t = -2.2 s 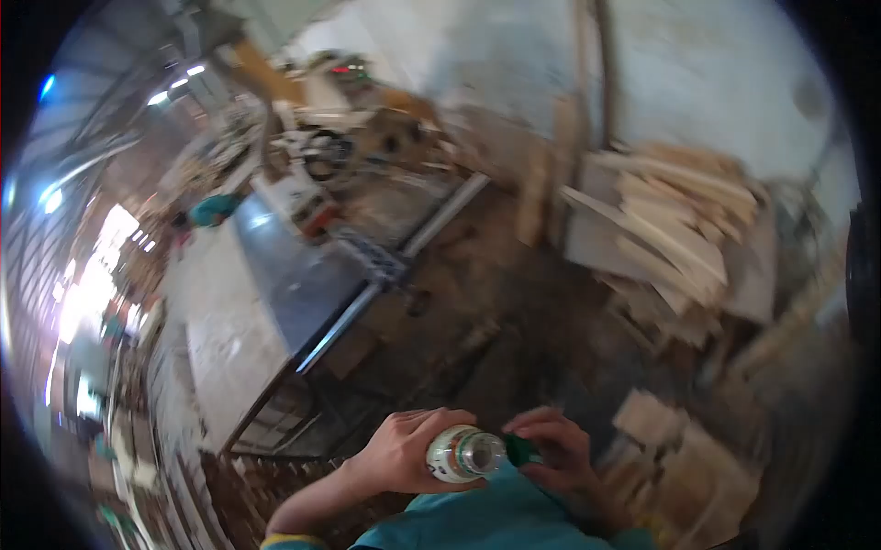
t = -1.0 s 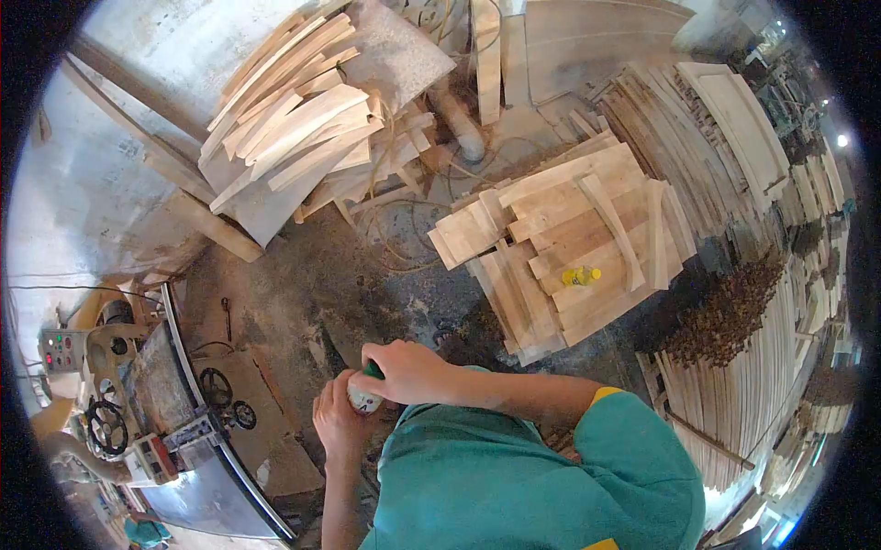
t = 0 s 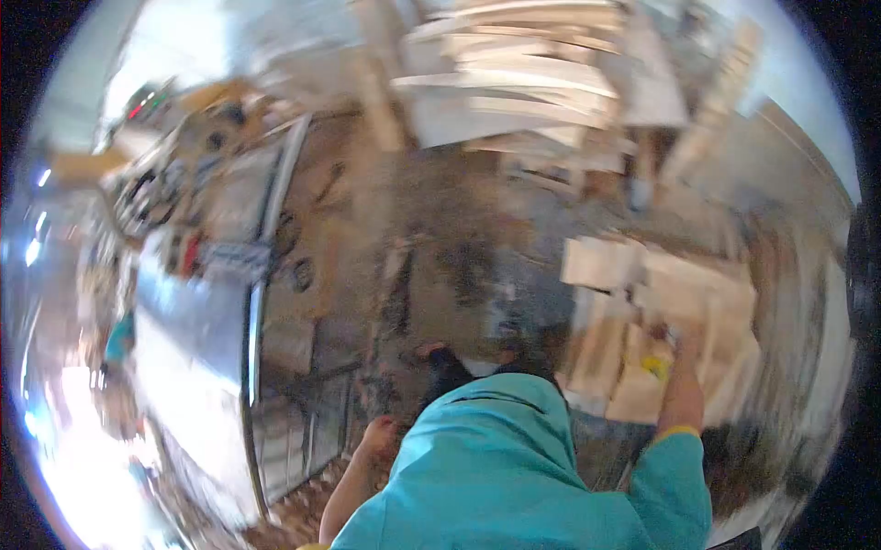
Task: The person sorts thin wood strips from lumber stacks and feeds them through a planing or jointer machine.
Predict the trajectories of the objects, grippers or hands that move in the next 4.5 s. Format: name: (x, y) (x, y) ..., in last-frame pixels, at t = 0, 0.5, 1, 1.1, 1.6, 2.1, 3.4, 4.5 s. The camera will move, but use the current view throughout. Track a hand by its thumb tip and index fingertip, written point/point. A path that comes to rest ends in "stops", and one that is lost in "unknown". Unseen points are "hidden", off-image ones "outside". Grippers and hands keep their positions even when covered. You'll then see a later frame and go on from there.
pair of thin curved wood strips: hidden hidden hidden outside outside outside outside (217, 452)
left hand: (400, 423)/(395, 417) (398, 418)/(394, 415) (414, 459)/(416, 461) (411, 455)/(415, 457) (342, 472)/(349, 469) outside outside (251, 477)/(253, 484)
right hand: (674, 316)/(677, 315) (515, 324)/(514, 317) (488, 348)/(495, 343) (455, 349)/(463, 344) (331, 386)/(337, 379) (331, 421)/(335, 417) (325, 406)/(330, 407) (342, 370)/(345, 367)

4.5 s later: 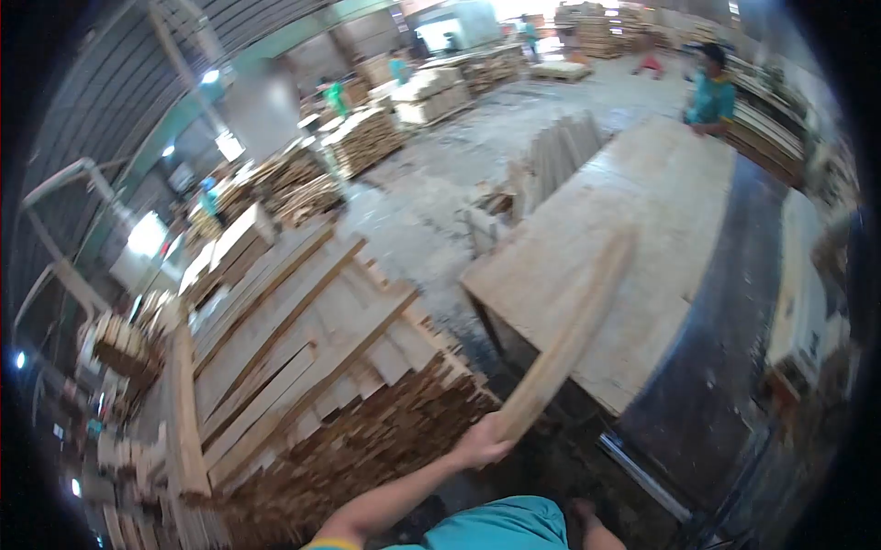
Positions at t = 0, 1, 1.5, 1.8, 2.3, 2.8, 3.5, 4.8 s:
pair of thin curved wood strips: (571, 337) (595, 328) stops
bunch of curved wood strips: (187, 399) (186, 412) (187, 414) (208, 443) (249, 508) (263, 398) (635, 337) (599, 292)
left hand: (510, 442)/(502, 415) (199, 493)/(207, 499) (180, 483)/(194, 486) (225, 518)/(241, 514) outside outside/(322, 549) (416, 494)/(414, 485) (335, 445)/(338, 446)
right hand: (568, 504)/(568, 506) (530, 464)/(525, 465) (533, 476)/(530, 476) (508, 476)/(509, 474) (247, 506)/(253, 516) (249, 487)/(252, 451) (623, 357)/(646, 346) (588, 305)/(616, 300)

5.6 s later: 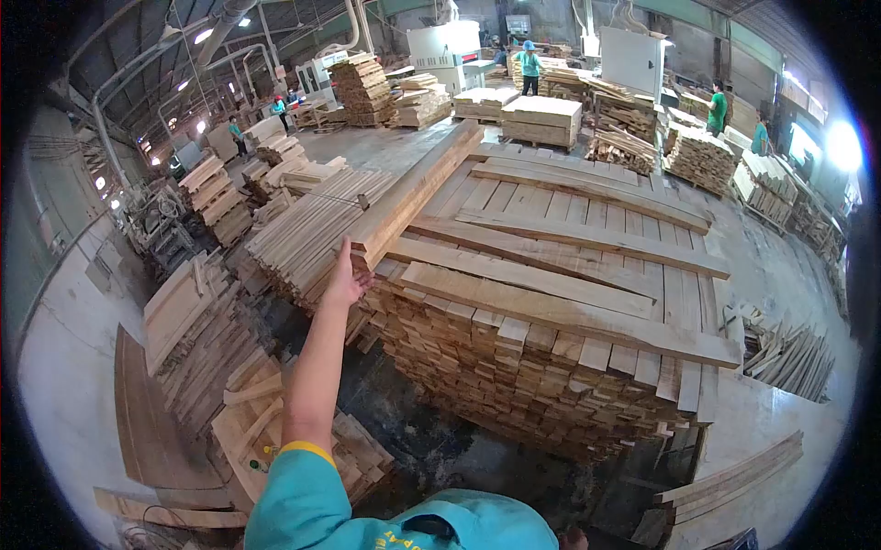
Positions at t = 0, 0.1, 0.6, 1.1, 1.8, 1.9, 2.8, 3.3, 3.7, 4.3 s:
thick curved wood strip: (417, 190) (418, 191) (421, 222) (387, 317) (516, 291) (585, 289) outside (743, 505) (746, 484) (743, 487)
left hand: (346, 237)/(357, 256) (357, 232)/(367, 250) (383, 291)/(393, 305) (370, 435)/(382, 431) (426, 493)/(409, 459) (446, 485)/(434, 450) (484, 470)/(471, 468) (497, 492)/(485, 492) (466, 492)/(457, 494) (338, 294)/(342, 303)
right hand: (567, 531)/(573, 521) (563, 534)/(566, 528) (551, 496)/(552, 490) (467, 398)/(464, 391) (499, 351)/(492, 334) (559, 351)/(559, 327) outside (736, 505)/(729, 525) (736, 478)/(730, 502) (687, 492)/(696, 490)

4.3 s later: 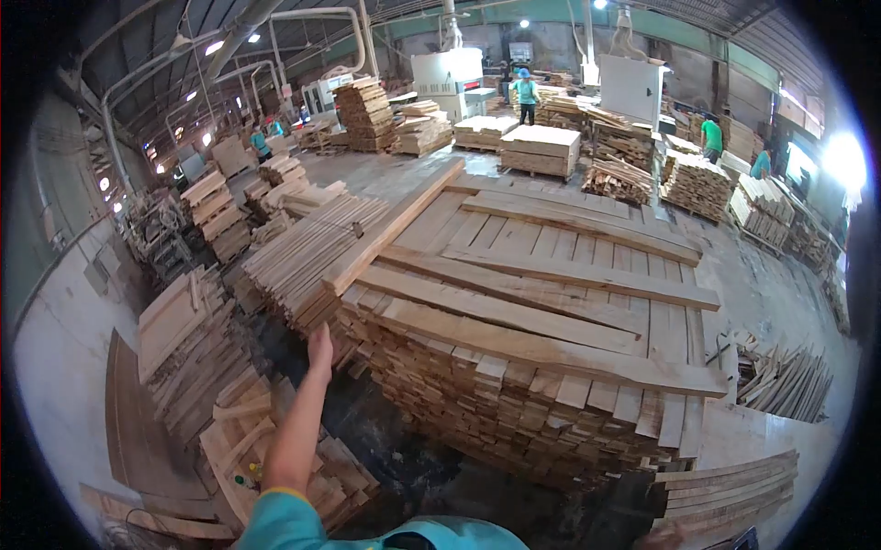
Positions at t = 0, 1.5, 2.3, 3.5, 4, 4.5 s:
long curved wood strip: (395, 224) hidden (681, 476) (714, 545) stops
pair of wavy wood strips: (551, 352) (551, 352) (551, 352) (607, 352) (565, 333) (541, 322)

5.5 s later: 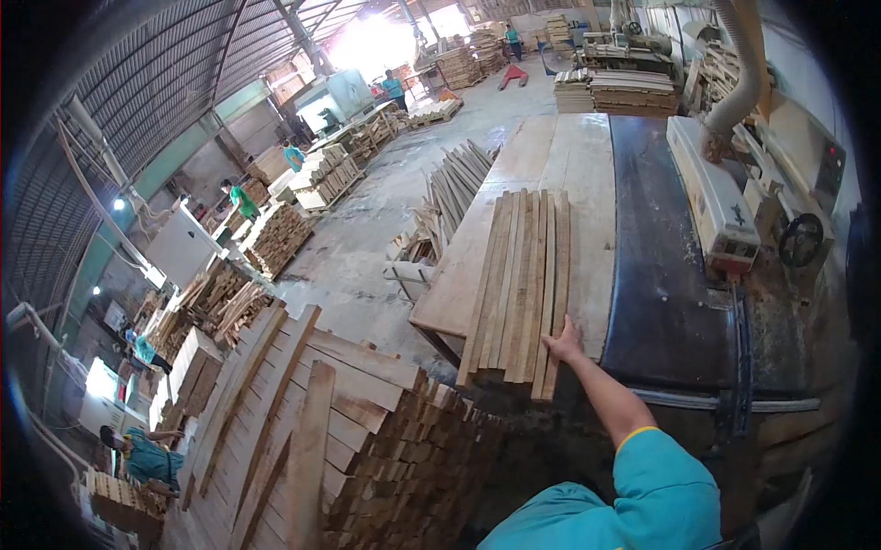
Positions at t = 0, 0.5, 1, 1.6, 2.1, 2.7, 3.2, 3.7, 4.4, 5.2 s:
pair of wavy wood strips: (351, 425) (393, 384) (571, 321) (590, 281) (573, 273) (554, 263) stops
tapered wood strip: (266, 474) (266, 474) (266, 474) (266, 474) (266, 474) (266, 474) (255, 495) (221, 484) (252, 461) (239, 441)
curved wood strip: (275, 385) (275, 385) (275, 385) (275, 385) (275, 385) (275, 385) (275, 385) (252, 430) (276, 415) (260, 394)

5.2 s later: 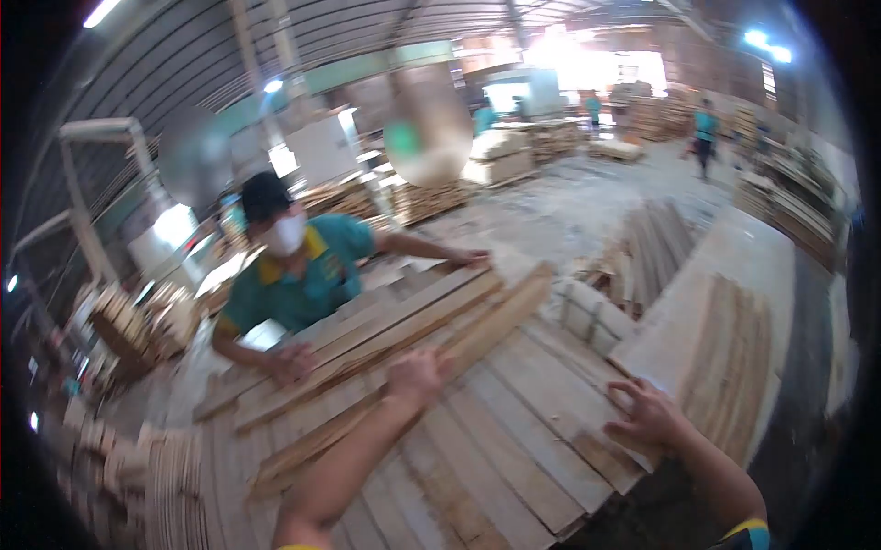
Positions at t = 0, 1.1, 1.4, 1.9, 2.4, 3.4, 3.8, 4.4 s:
tapered wood strip: (372, 426) (399, 452) (399, 452) (399, 452) (399, 452) (611, 500) (743, 389) (796, 411)
curved wood strip: (427, 368) (434, 417) (434, 417) (434, 417) (434, 417) (572, 468) (715, 388) (788, 409)
curved wood strip: (372, 351) (369, 353) (370, 358) (382, 387) (404, 405) (573, 453) (726, 381) (791, 404)
left hand: (450, 358)/(433, 353) (381, 357)/(360, 341) (382, 365)/(360, 344) (384, 376)/(363, 393) (407, 392)/(384, 412) (625, 504)/(643, 453) unknown
right hand: (608, 431)/(614, 387) (608, 430)/(614, 387) (607, 429)/(614, 387) (606, 428)/(613, 387) (604, 430)/(615, 387) (699, 490)/(705, 429) (771, 494)/(786, 452) (784, 439)/(791, 433)

